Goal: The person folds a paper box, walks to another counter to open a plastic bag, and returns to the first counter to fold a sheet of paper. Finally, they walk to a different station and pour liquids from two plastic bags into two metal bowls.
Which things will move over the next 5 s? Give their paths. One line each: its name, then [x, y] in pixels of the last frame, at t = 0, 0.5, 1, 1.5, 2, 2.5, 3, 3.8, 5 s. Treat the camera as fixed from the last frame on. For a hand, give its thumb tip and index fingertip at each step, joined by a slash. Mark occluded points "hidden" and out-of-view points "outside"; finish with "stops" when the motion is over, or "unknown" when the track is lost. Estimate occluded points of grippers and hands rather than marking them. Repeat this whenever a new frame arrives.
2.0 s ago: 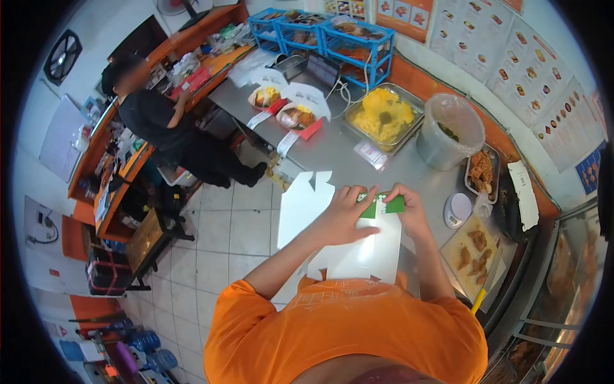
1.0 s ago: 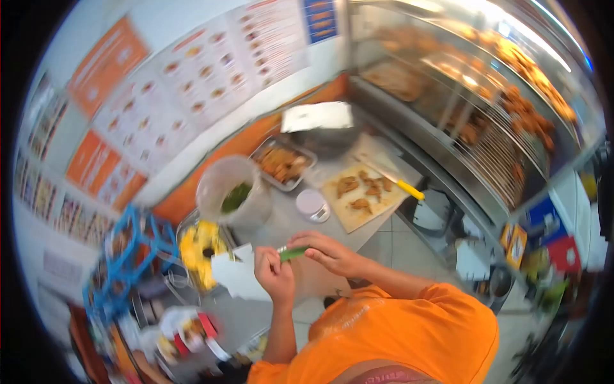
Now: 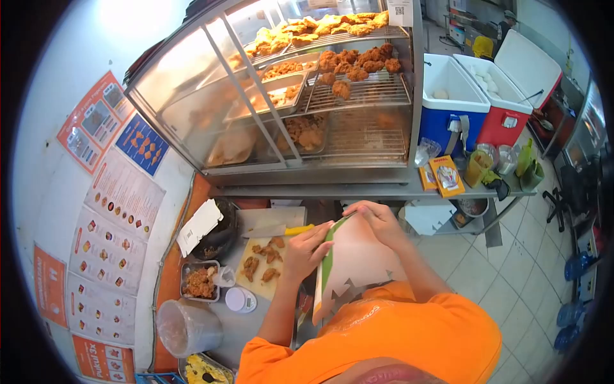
folding paper takeaway box: [355, 264] [384, 233] [362, 205] [386, 197] [397, 208] [404, 234] [414, 235] [361, 220] [226, 352]
left hand: [332, 242]/[328, 224] [377, 196]/[363, 195] [341, 173]/[333, 167] [376, 220]/[369, 177] [390, 236]/[378, 190] [373, 205]/[383, 203] [399, 202]/[394, 201] [338, 198]/[346, 186] [223, 351]/[220, 349]
right hand: [359, 208]/[349, 213] [385, 177]/[378, 182] [377, 176]/[370, 162] [387, 173]/[381, 171] [394, 189]/[392, 174] [394, 220]/[383, 208] [404, 211]/[399, 207] [363, 195]/[354, 186] [287, 338]/[288, 339]

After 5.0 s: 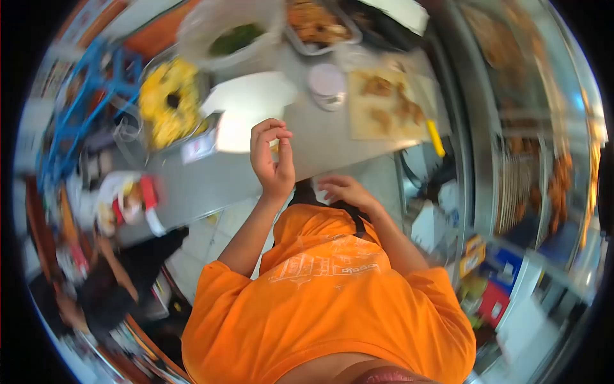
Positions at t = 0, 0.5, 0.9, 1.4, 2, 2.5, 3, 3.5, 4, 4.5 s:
left hand: [282, 138]/[285, 133] [549, 247]/[551, 259] [502, 353]/[503, 353] [408, 305]/[406, 304] [399, 316]/[398, 311] [416, 333]/[414, 330] [453, 320]/[451, 318] [471, 300]/[470, 297] [490, 282]/[488, 281] [520, 260]/[518, 259]
right hand: [325, 184]/[318, 181] [349, 234]/[345, 215] [422, 301]/[423, 298] [387, 315]/[385, 314] [345, 311]/[341, 309] [382, 344]/[380, 342] [405, 346]/[403, 344] [449, 335]/[447, 335] [496, 304]/[495, 303] [506, 285]/[504, 284]

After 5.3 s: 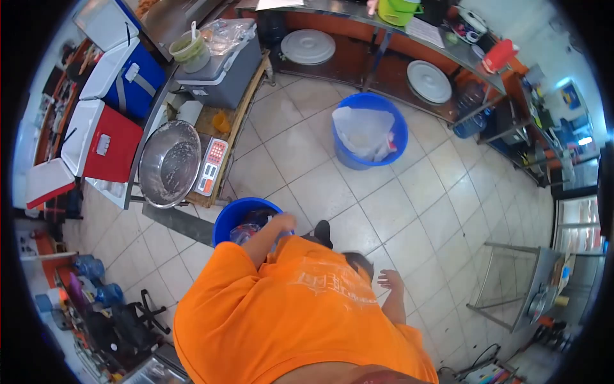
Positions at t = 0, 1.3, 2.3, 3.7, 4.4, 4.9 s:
white wrapping paper sheet: hidden outside outside [243, 15] [283, 122] [315, 234]
white wrapping paper sheet: hidden hidden hidden outside [280, 85] [276, 225]
left hand: [295, 226]/[292, 225] [253, 53]/[256, 58] [269, 2]/[271, 5] [245, 19]/[243, 20] [293, 117]/[288, 120] [321, 236]/[318, 233]
right hand: [383, 270]/[381, 271] [273, 6]/[278, 2] outside outside [293, 93]/[284, 105] [275, 230]/[276, 238]

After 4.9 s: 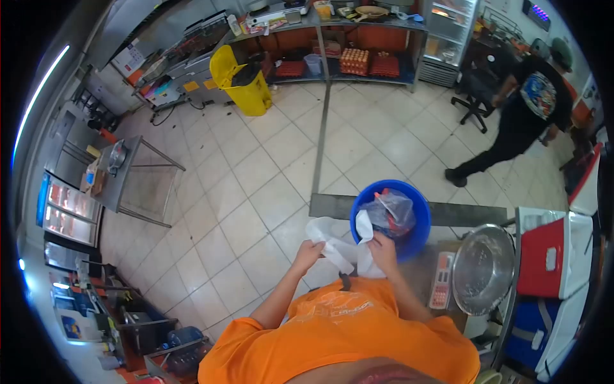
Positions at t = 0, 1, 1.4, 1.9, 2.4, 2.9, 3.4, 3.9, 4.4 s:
white wrapping paper sheet: [331, 245] [356, 85] [413, 76] [484, 93] [536, 138] [562, 170] [587, 204] [593, 254] hidden
white wrapping paper sheet: [367, 248] [361, 77] [421, 74] [491, 96] [541, 145] [570, 175] [593, 224] hidden hidden
left hand: [324, 243]/[328, 246] [355, 66]/[355, 71] [417, 58]/[414, 65] [485, 79]/[484, 72] [543, 133]/[548, 135] [570, 167]/[568, 171] [593, 216]/[592, 216] unknown
right hand: [367, 243]/[366, 235] [383, 90]/[386, 96] [439, 85]/[437, 86] [504, 116]/[505, 117] [540, 158]/[541, 161] [577, 188]/[579, 190] [593, 231]/[593, 237] unknown

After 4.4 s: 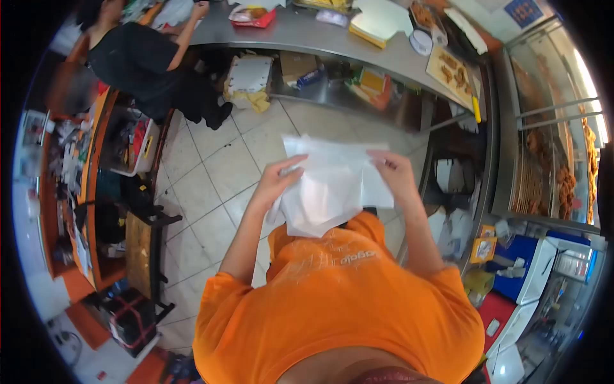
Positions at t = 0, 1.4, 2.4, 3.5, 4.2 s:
white wrapping paper sheet: [309, 202] [306, 15] [331, 24] [335, 23] [346, 8]
white wrapping paper sheet: [341, 178] [371, 31] [381, 14] [376, 8] hidden
left hand: [299, 166]/[303, 156] outside [357, 18]/[353, 16] [328, 24]/[325, 19] [316, 9]/[316, 14]
right hand: [374, 164]/[370, 155] [401, 29]/[400, 35] [376, 20]/[381, 16] [367, 17]/[367, 16] outside

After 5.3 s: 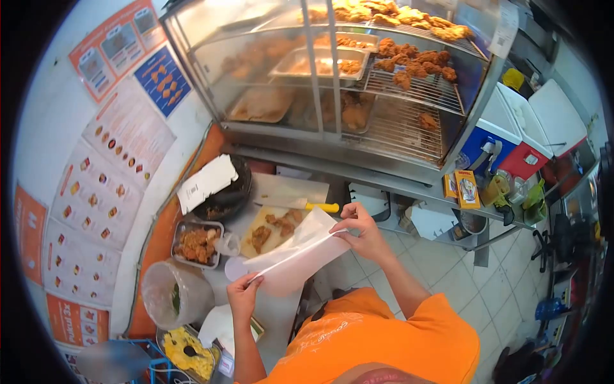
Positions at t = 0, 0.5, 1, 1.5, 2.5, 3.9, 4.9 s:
white wrapping paper sheet: [296, 254] [334, 248] [342, 237] [348, 239] [223, 283] stops
left hand: [262, 280]/[261, 276] [319, 259]/[314, 257] [332, 237]/[318, 219] [325, 243]/[326, 234] [215, 349]/[213, 346] [309, 244]/[308, 241] [393, 218]/[393, 216]
right hand: [339, 232]/[335, 228] [346, 228]/[340, 220] [359, 244]/[363, 219] [367, 230]/[367, 221] [221, 271]/[217, 266] [294, 203]/[291, 187] [406, 164]/[393, 165]

